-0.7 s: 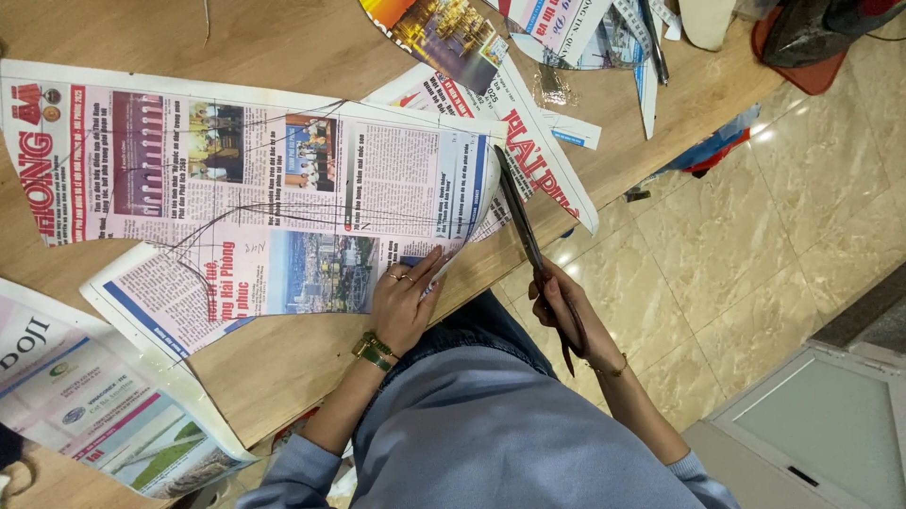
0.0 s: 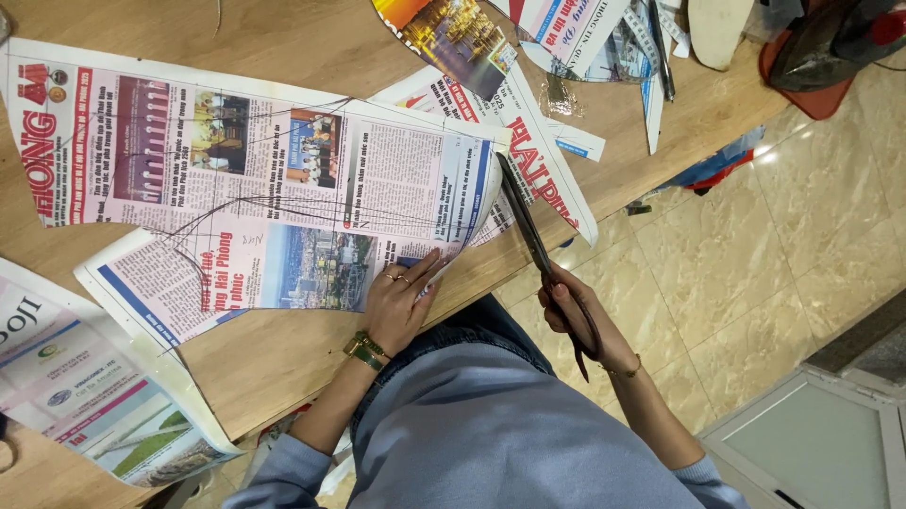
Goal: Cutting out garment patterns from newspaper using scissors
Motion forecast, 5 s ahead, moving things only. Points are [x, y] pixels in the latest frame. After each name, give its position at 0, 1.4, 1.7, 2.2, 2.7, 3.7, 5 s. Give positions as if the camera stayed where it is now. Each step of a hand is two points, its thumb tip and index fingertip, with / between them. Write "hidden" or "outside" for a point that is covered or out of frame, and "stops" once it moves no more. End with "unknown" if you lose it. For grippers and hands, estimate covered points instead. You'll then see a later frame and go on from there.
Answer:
large black scissors: [545, 266] [578, 221] [578, 222] [548, 266] [548, 257] [536, 235] [513, 214]
newspaper pattern piece with drawn lines: [259, 192] [275, 202] [277, 195] [266, 200] [267, 201] [272, 205] [273, 209]
left hand: [438, 283]/[441, 274] [441, 292]/[454, 273] [434, 293]/[449, 272] [486, 254]/[459, 230] [482, 238]/[462, 226] [471, 241]/[469, 242] [472, 243]/[468, 248]
right hand: [554, 279]/[530, 255] [593, 234]/[566, 211] [596, 235]/[568, 215] [572, 283]/[539, 261] [569, 273]/[542, 249] [546, 257]/[529, 224] [526, 229]/[505, 202]

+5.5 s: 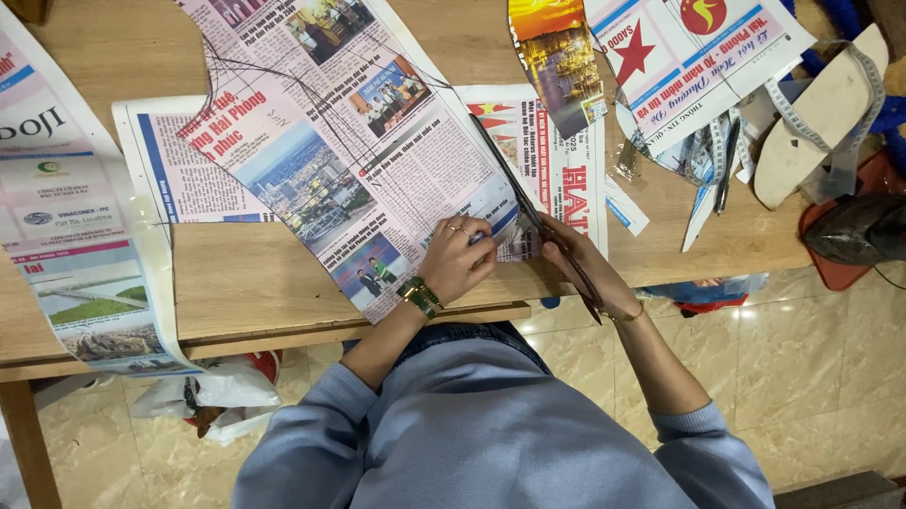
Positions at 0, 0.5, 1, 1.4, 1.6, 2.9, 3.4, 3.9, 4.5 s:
large black scissors: [535, 219] [520, 201] [519, 198] [513, 189] [514, 189] [526, 327] [493, 335] [501, 322] [500, 320]
newspaper pattern piece with drawn lines: [327, 129] [326, 124] [326, 124] [326, 124] [326, 124] [315, 110] [325, 104] stops
right hand: [539, 238]/[530, 208] [516, 212]/[506, 185] [515, 206]/[507, 180] [512, 201]/[506, 176] [509, 205]/[506, 177] [536, 368]/[521, 325] [498, 375]/[494, 329] [503, 353]/[500, 314] [493, 347]/[501, 316]

